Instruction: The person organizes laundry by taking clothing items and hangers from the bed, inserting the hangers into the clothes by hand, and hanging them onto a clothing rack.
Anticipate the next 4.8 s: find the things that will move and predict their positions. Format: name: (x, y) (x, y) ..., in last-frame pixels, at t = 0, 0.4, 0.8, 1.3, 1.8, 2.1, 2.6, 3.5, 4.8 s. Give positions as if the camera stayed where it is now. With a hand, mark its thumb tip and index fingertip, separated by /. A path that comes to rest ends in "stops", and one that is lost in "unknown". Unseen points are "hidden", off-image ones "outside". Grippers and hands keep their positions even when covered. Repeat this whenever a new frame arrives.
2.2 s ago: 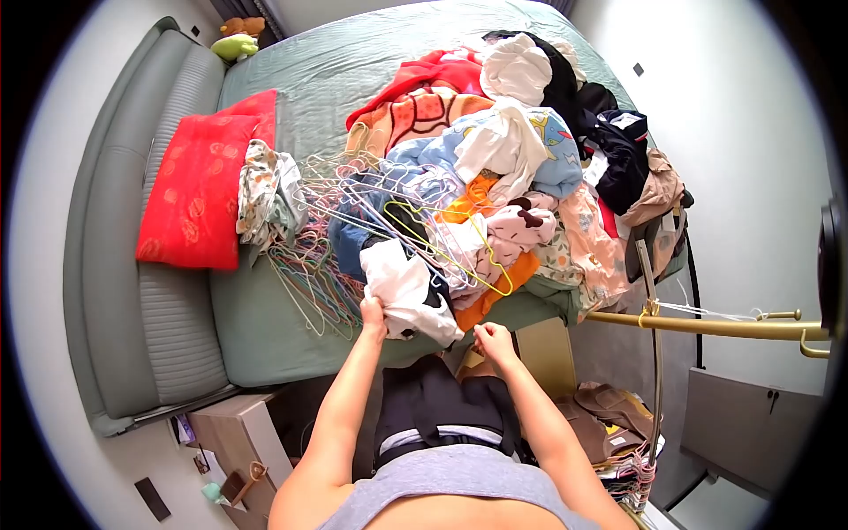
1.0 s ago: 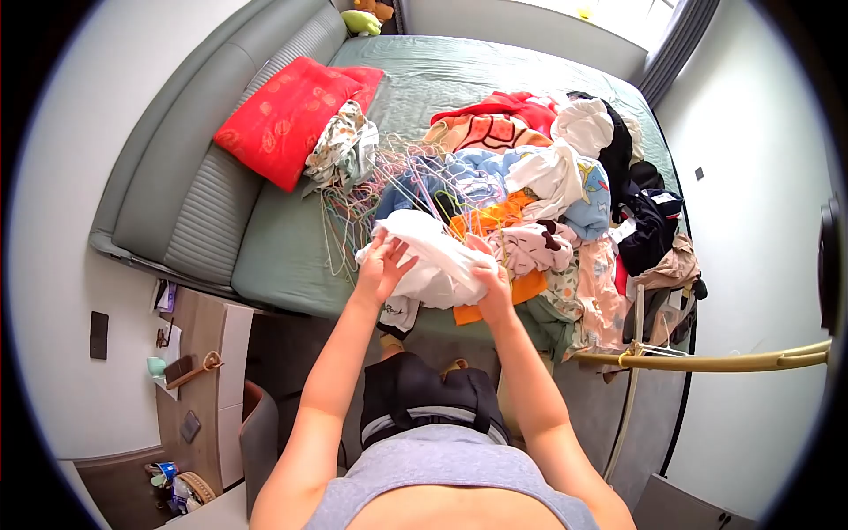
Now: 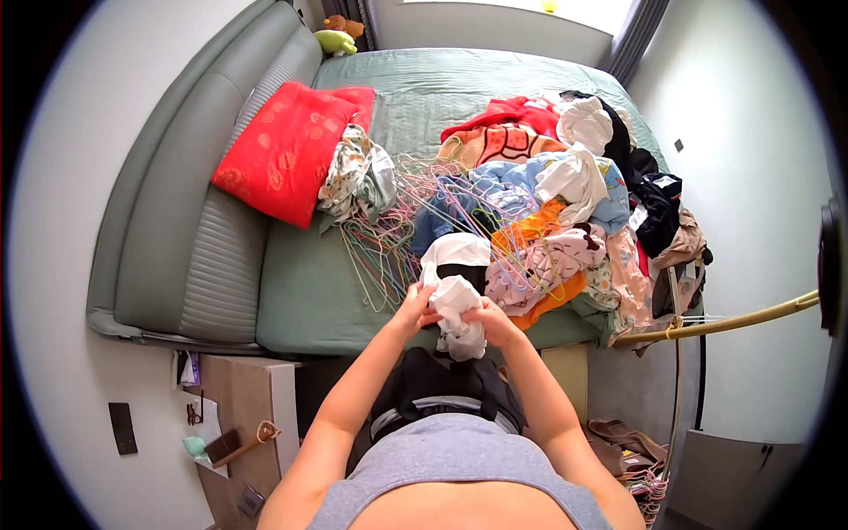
white T-shirt with lettering: (457, 302) (442, 302) (460, 281) (478, 280) (483, 262) (481, 256) (464, 266) (489, 258) (440, 307)
yellow-green hanger: (504, 252) (504, 252) (504, 252) (504, 252) (516, 242) (527, 225) (490, 269) (502, 274) (462, 293)
left hand: (433, 283)/(436, 283) (424, 271)/(425, 265) (423, 266)/(409, 277) (451, 258)/(451, 249) (456, 250)/(452, 240) (453, 243)/(450, 236) (430, 246)/(423, 230) (492, 233)/(470, 233) (383, 253)/(374, 252)
right hand: (463, 317)/(453, 308) (446, 302)/(435, 292) (495, 264)/(491, 259) (517, 259)/(525, 251) (552, 261)/(550, 268) (556, 241)/(557, 235) (530, 244)/(527, 246) (529, 233)/(529, 226) (508, 335)/(513, 334)

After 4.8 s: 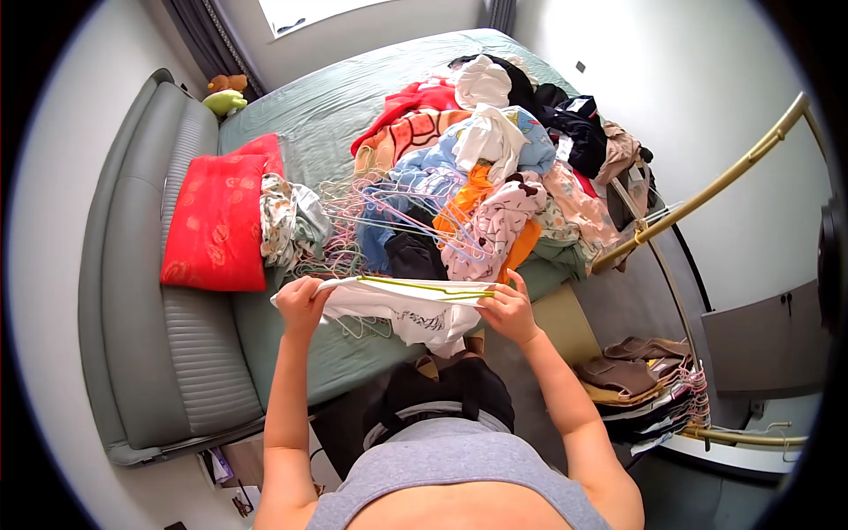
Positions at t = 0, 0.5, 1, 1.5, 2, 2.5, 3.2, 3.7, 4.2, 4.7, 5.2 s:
white T-shirt with lettering: (404, 309) (443, 320) (511, 340) (562, 352) (587, 347) (605, 337) (643, 355) stops
yellow-green hanger: (424, 288) (490, 308) (571, 337) (619, 353) (631, 335) (646, 329) (673, 367) hidden hidden hidden hidden
pink patterned shirt: (497, 228) (497, 228) (497, 228) (497, 228) (497, 228) (497, 228) (497, 228) (497, 228) (497, 228) (519, 207) (588, 242)
left hand: (331, 283)/(323, 285) (439, 300)/(426, 293) (534, 327)/(517, 334) (586, 318)/(581, 314) (605, 296)/(599, 295) (643, 310)/(641, 309) (677, 358)/(676, 356) (639, 337)/(638, 335) (510, 255)/(504, 254) (550, 224)/(548, 228) (591, 194)/(591, 186)
right hand: (480, 307)/(483, 304) (512, 332)/(518, 327) (588, 350)/(589, 344) (639, 369)/(638, 366) (645, 360)/(641, 361) (643, 348)/(644, 341) (672, 368)/(673, 364) (657, 348)/(664, 341) (582, 290)/(580, 285) (568, 290)/(569, 284) (610, 254)/(602, 249)

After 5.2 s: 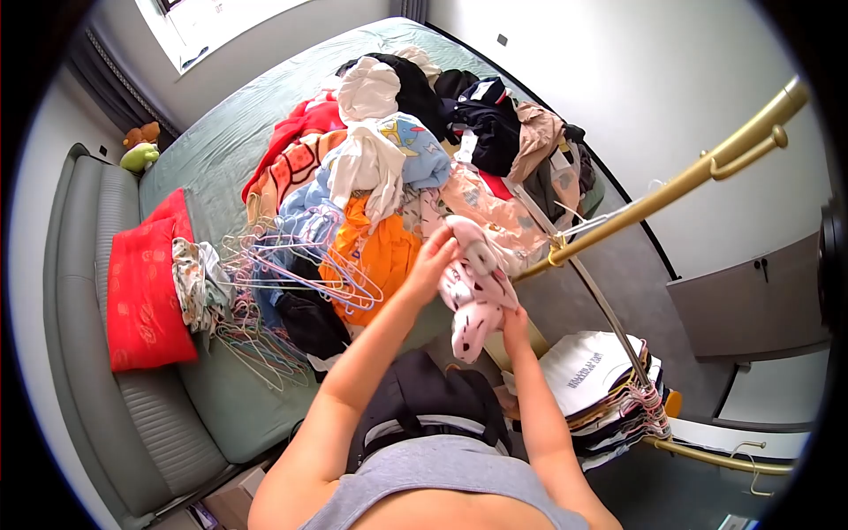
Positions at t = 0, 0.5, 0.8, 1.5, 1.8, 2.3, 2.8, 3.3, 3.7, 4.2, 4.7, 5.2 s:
pink patterned shirt: (474, 285) (496, 308) (482, 324) (442, 344) (303, 382) (297, 359) (291, 352) (289, 351) (286, 352) (256, 369) (283, 389) (299, 400)
pink hanger: hidden hidden hidden hidden hidden (275, 288) (318, 286) (295, 276) (282, 327) (292, 341) (297, 357) (338, 371)
left hand: (454, 241)/(460, 226) (497, 380)/(492, 332) (495, 340)/(499, 336) (380, 359)/(382, 356) (232, 412)/(228, 388) (234, 356)/(232, 342) (243, 343)/(238, 327) (238, 346)/(235, 329) (235, 350)/(228, 328) (276, 362)/(265, 337) (269, 375)/(259, 373) (306, 387)/(298, 385)
right hand: (503, 298)/(495, 290) (528, 305)/(508, 296) (529, 325)/(525, 326) (470, 322)/(437, 324) (340, 377)/(318, 370) (310, 318)/(312, 318) (361, 309)/(366, 298) (335, 296)/(337, 296) (305, 321)/(302, 318) (267, 332)/(273, 339) (278, 337)/(288, 349) (313, 396)/(320, 382)

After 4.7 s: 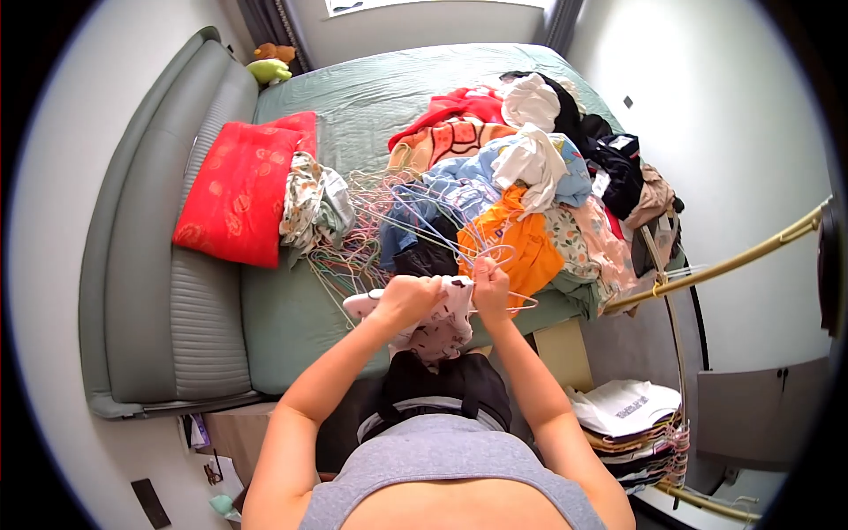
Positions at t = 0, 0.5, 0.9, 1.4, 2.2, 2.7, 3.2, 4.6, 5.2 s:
pink patterned shirt: (431, 318) (453, 327) (520, 347) (581, 399) (609, 397) (620, 379) (642, 388) (637, 393) (637, 393)
pink hanger: (484, 285) (538, 303) (599, 325) (624, 401) (665, 398) (661, 371) (673, 403) hidden hidden
left hand: (441, 294)/(431, 289) (509, 308)/(500, 304) (560, 314)/(563, 310) (607, 404)/(601, 398) (653, 348)/(655, 346) (650, 359)/(653, 360) (657, 382)/(660, 384) (540, 309)/(538, 304) (501, 229)/(492, 218)
right hand: (479, 259)/(475, 276) (494, 324)/(507, 312) (577, 383)/(588, 372) (615, 444)/(618, 435) (655, 416)/(652, 417) (647, 385)/(646, 379) (663, 402)/(664, 400) (599, 332)/(594, 340) (567, 305)/(562, 312)

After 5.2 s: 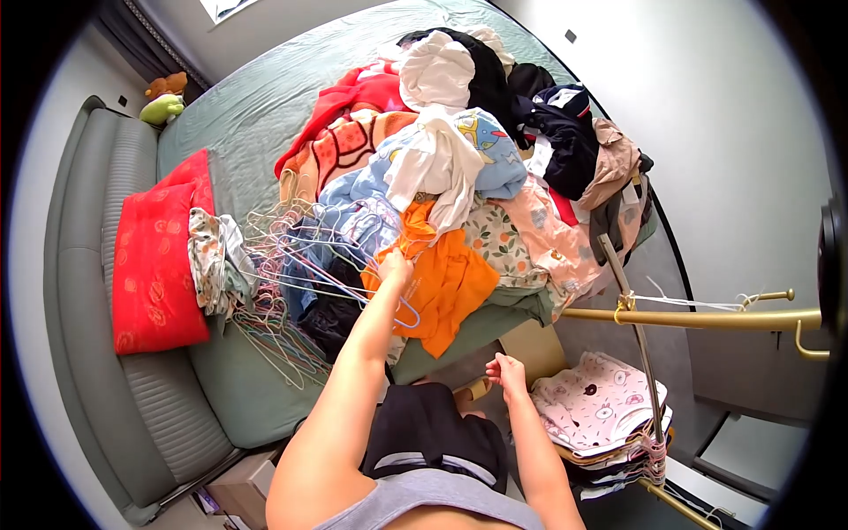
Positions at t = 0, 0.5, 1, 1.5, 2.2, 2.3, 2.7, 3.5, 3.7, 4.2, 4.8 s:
orange T-shirt: (435, 278) (447, 290) (486, 310) (506, 350) (416, 444) (385, 434) (327, 399) (324, 378) (325, 375) (317, 388) (309, 393)
light blue hanger: (355, 278) (355, 278) (355, 278) (355, 278) (355, 278) (355, 278) (355, 278) (331, 294) (321, 321) (381, 345) (343, 399)
left hand: (409, 261)/(397, 248) (446, 292)/(454, 287) (443, 271)/(438, 258) (507, 372)/(505, 366) (381, 448)/(373, 440) (334, 442)/(328, 437) (281, 420)/(287, 423) (274, 388)/(258, 366) (270, 377)/(253, 357) (264, 377)/(248, 353) (277, 384)/(265, 356)
right hand: (497, 354)/(492, 362) (445, 302)/(451, 288) (534, 305)/(513, 291) (529, 369)/(535, 348) (400, 441)/(383, 437) (395, 419)/(376, 415) (378, 368)/(366, 361) (366, 310)/(362, 316) (373, 346)/(367, 353) (364, 358)/(364, 334) (349, 431)/(334, 414)

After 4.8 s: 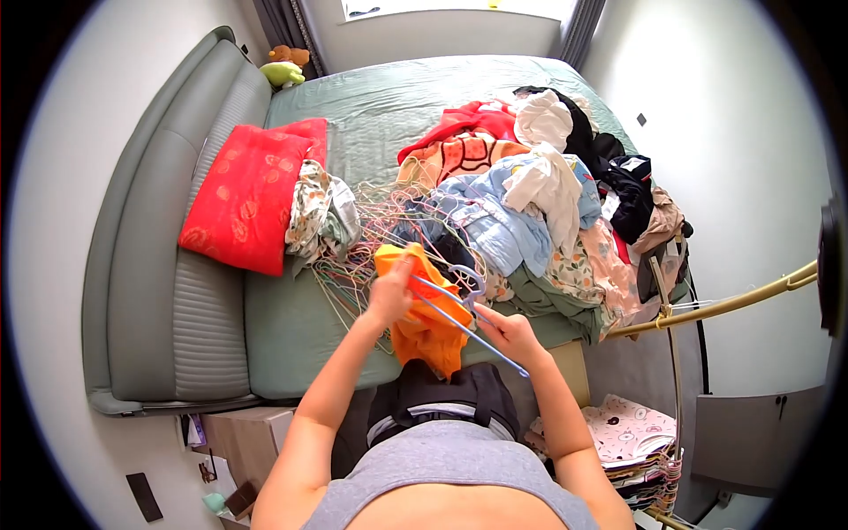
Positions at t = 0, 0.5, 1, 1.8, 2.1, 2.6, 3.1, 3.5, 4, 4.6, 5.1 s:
orange T-shirt: (424, 311) (445, 313) (477, 321) (594, 368) (618, 390) (622, 425) (624, 408) (624, 369) (604, 343) stops
light blue hanger: (464, 315) (496, 296) (542, 298) (605, 354) (615, 376) (639, 415) (640, 393) (647, 345) hidden hidden hidden
black and white garment: (450, 254) (450, 254) (450, 254) (450, 254) (450, 254) (450, 254) (450, 254) (450, 254) (450, 254) (450, 254) (428, 292)
left hand: (406, 289)/(412, 256) (446, 286)/(441, 278) (502, 302)/(499, 292) (600, 346)/(601, 340) (617, 369)/(619, 361) (635, 369)/(634, 367) (631, 373)/(641, 363) (635, 349)/(638, 344) (603, 334)/(607, 327) (457, 323)/(453, 318) (417, 286)/(406, 286)
right hand: (482, 325)/(477, 306) (498, 306)/(511, 311) (527, 315)/(546, 308) (636, 418)/(642, 412) (652, 440)/(656, 434) (655, 441)/(658, 442) (647, 412)/(640, 413) (651, 348)/(645, 347) (630, 332)/(630, 334) (542, 332)/(539, 321) (482, 286)/(488, 276)

